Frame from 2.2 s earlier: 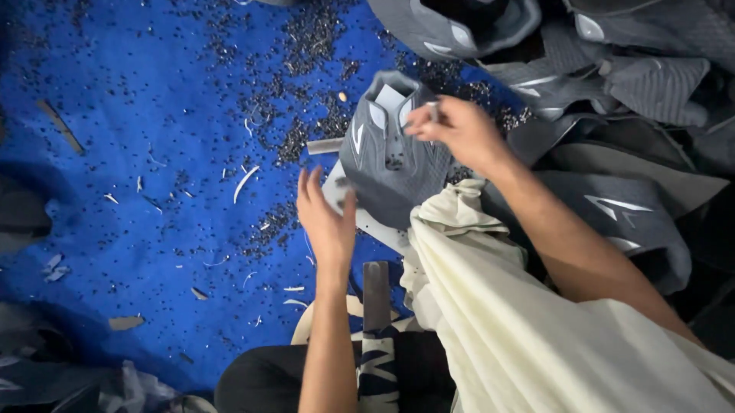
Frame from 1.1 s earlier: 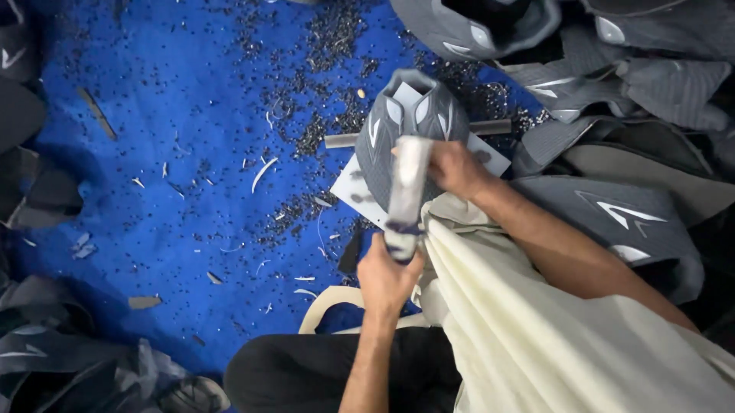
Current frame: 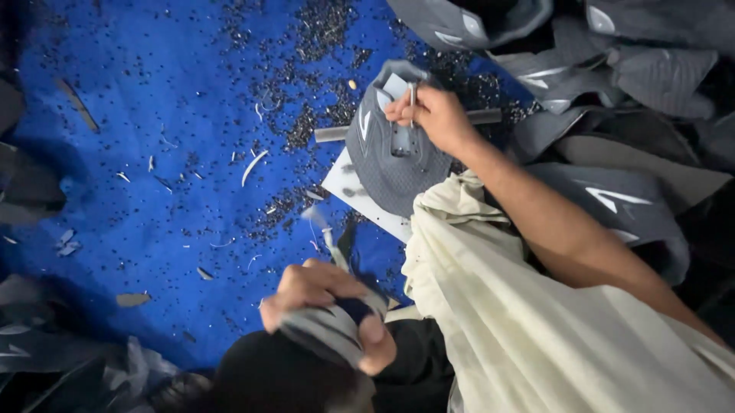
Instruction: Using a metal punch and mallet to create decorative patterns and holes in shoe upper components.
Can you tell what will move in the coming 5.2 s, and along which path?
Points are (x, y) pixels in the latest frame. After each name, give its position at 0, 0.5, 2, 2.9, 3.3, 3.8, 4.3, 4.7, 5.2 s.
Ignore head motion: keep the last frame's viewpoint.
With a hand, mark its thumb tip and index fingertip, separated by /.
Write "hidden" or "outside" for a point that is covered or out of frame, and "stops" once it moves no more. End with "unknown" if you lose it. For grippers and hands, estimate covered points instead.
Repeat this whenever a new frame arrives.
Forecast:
metal hole punch: (412, 103) (413, 94) (383, 131) (385, 126) (385, 123) (388, 107) (389, 77) (402, 80) (445, 89)
flat metal mallet bar with cloth-wrapped handle: (308, 356) (274, 344) (312, 406) (366, 217) (336, 286) (322, 325) (236, 365) (358, 249) (378, 305)
grey shoe upper with white logos: (400, 140) (400, 140) (400, 140) (400, 140) (400, 140) (400, 140) (400, 140) (400, 140) (390, 115)
left hand: (393, 270)/(345, 264) (399, 267)/(364, 260) (353, 393)/(306, 374) (388, 240)/(365, 238) (380, 250)/(347, 239) (378, 247)/(343, 240) (364, 277)/(318, 273) (384, 279)/(364, 268) (354, 116)/(330, 109)
right hand: (405, 109)/(401, 113) (405, 96)/(403, 100) (378, 139)/(374, 141) (380, 136)/(366, 130) (381, 126)/(372, 125) (379, 109)/(376, 112) (378, 81)/(379, 85) (396, 77)/(388, 82) (435, 91)/(435, 73)

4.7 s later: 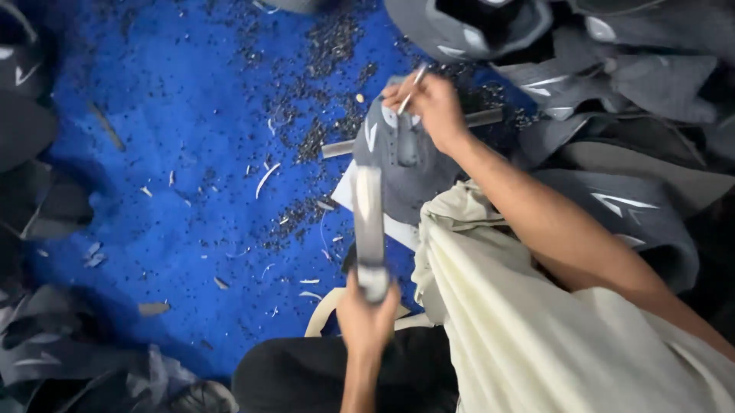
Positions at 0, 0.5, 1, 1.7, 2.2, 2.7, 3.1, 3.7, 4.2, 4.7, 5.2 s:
metal hole punch: (411, 88) (454, 95) (461, 100) hidden hidden (437, 77) (430, 101) (421, 130) (414, 152) (427, 112) (414, 137)
flat metal mallet bar with cloth-wrapped handle: (370, 252) (390, 308) (390, 308) (390, 308) (390, 308) (390, 308) (390, 308) (390, 308) (299, 324) (360, 243) (335, 329)
grey shoe upper with white logos: (404, 151) (400, 122) outside outside outside outside outside hidden hidden hidden hidden
grey shoe upper with white logos: (465, 25) (465, 25) (369, 65) (369, 73) (404, 155) (395, 91) (407, 152) stops
left hand: (396, 282)/(376, 271) (365, 124)/(342, 117) (346, 219)/(331, 209) (334, 77)/(331, 56) (376, 205)/(387, 174) (367, 130)/(371, 101) (396, 215)/(414, 182) (413, 334)/(373, 296) (383, 337)/(313, 287) (399, 270)/(377, 265) (395, 287)/(376, 271)
right hand: (406, 85)/(398, 90) (444, 98)/(444, 80) (448, 101)/(445, 95) (422, 128)/(387, 25) (456, 177)/(424, 149) (444, 89)/(413, 62) (465, 190)/(434, 158) (413, 136)/(410, 136) (412, 155)/(396, 143) (417, 116)/(411, 123) (417, 141)/(406, 140)

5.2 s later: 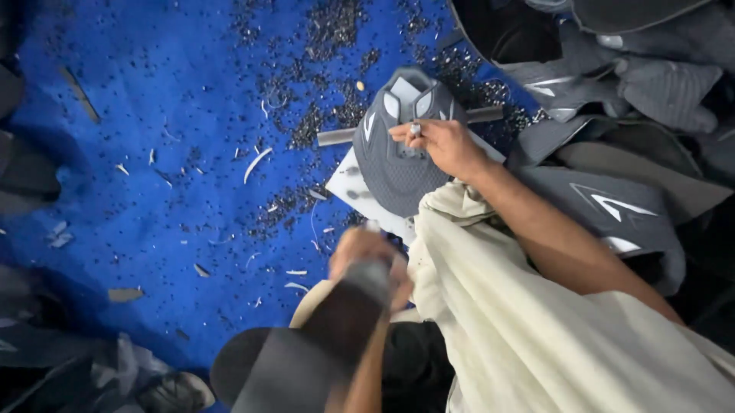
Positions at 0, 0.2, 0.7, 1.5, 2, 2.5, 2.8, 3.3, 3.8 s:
metal hole punch: (415, 131) (430, 116) (430, 102) (431, 78) (427, 81) (389, 122) (388, 124) (387, 127) (386, 130)
flat metal mallet bar with cloth-wrapped handle: (333, 327) (389, 220) (402, 196) (373, 219) (385, 200) (300, 403) (374, 213) (377, 208) (374, 206)
left hand: (397, 285)/(377, 267) (413, 247)/(390, 239) (415, 236)/(387, 218) (409, 245)/(382, 239) (406, 233)/(378, 218) (383, 344)/(331, 320) (395, 247)/(370, 240) (389, 244)/(367, 238) (363, 226)/(363, 232)
right hand: (418, 136)/(407, 134) (423, 119)/(416, 120) (415, 125)/(404, 122) (428, 66)/(423, 75) (419, 79)/(413, 83) (383, 128)/(378, 130) (388, 145)/(378, 141) (385, 134)/(376, 131) (389, 122)/(377, 121)

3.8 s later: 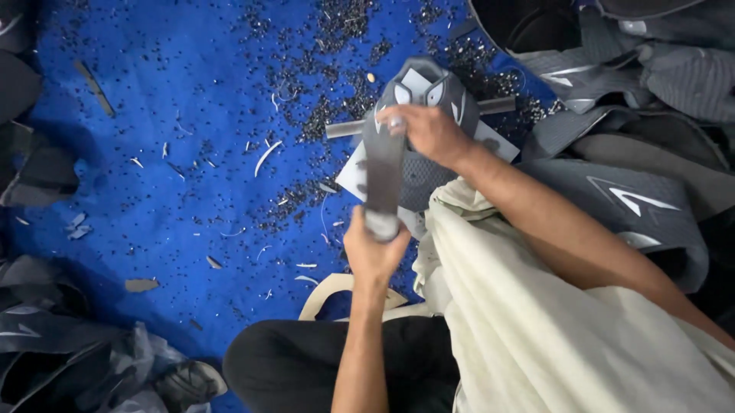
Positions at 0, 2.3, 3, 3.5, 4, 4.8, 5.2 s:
metal hole punch: (395, 124) hidden (508, 113) hidden hidden (434, 100) (445, 156)
flat metal mallet bar with cloth-wrapped handle: (382, 201) (403, 309) stops
grey shoe upper with white logos: hidden hidden (420, 180) (382, 154) (415, 128) stops
left hand: (371, 221)/(371, 228) (360, 222)/(365, 213) (451, 237)/(414, 186) (356, 145)/(346, 128) (387, 159)/(409, 129) (415, 295)/(391, 256) (421, 225)/(413, 189)

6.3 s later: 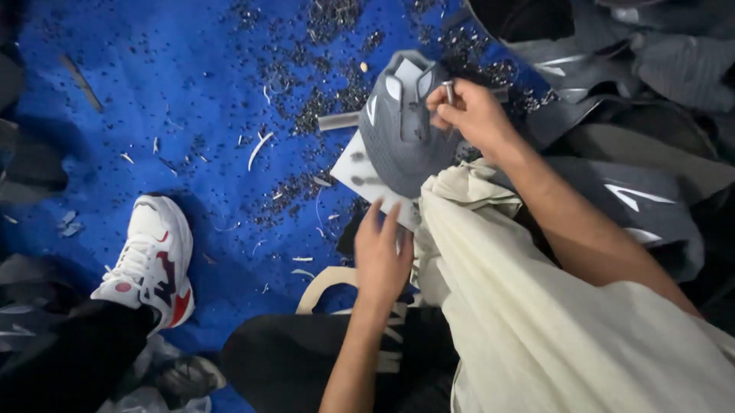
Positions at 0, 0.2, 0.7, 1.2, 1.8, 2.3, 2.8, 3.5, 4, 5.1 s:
metal hole punch: (449, 94) (427, 110) (417, 113) (418, 120) (419, 129) (421, 100) (423, 80) (422, 78) (392, 116) (399, 85)
flat metal mallet bar with cloth-wrapped handle: (393, 315) (393, 315) (383, 287) (402, 200) (356, 313) (339, 319) (320, 345) (336, 290) (325, 236) (351, 207)
left hand: (407, 232)/(398, 202) (408, 324)/(373, 285) (404, 323)/(372, 291) (415, 237)/(390, 221) (417, 261)/(383, 250) (397, 239)/(360, 234) (411, 254)/(359, 238) (406, 228)/(361, 207) (378, 265)/(347, 261) (383, 234)/(359, 227)
right hand: (439, 108)/(433, 105) (419, 110)/(418, 109) (415, 122)/(414, 125) (420, 133)/(408, 126) (418, 128)/(402, 119) (413, 105)/(406, 105) (416, 79)/(411, 83) (421, 77)/(409, 76) (384, 114)/(379, 116) (386, 93)/(383, 100)

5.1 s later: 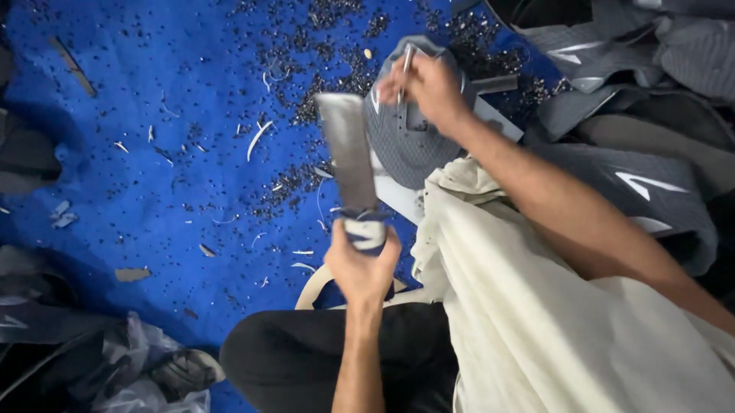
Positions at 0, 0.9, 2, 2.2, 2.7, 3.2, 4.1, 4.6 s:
metal hole punch: (405, 73) (396, 89) (504, 58) (491, 72) (495, 61) (452, 125) hidden hidden
flat metal mallet bar with cloth-wrapped handle: (358, 201) (359, 223) (386, 298) stops
grey shoe upper with white logos: (415, 116) (415, 116) (415, 116) (421, 84) outside stops
grey shoe upper with white logos: hidden hidden outside outside outside (375, 152) (418, 119) (415, 108)
left hand: (390, 228)/(365, 222) (396, 216)/(362, 209) (364, 243)/(338, 234) (381, 76)/(355, 77) outside (370, 187)/(333, 166) (390, 188)/(409, 155) (414, 204)/(422, 171)
right hand: (392, 82)/(389, 89) (393, 88)/(385, 78) (489, 66)/(481, 56) (481, 87)/(469, 71) (483, 71)/(467, 65) (435, 147)/(423, 132) (469, 154)/(441, 124) (457, 168)/(443, 127)

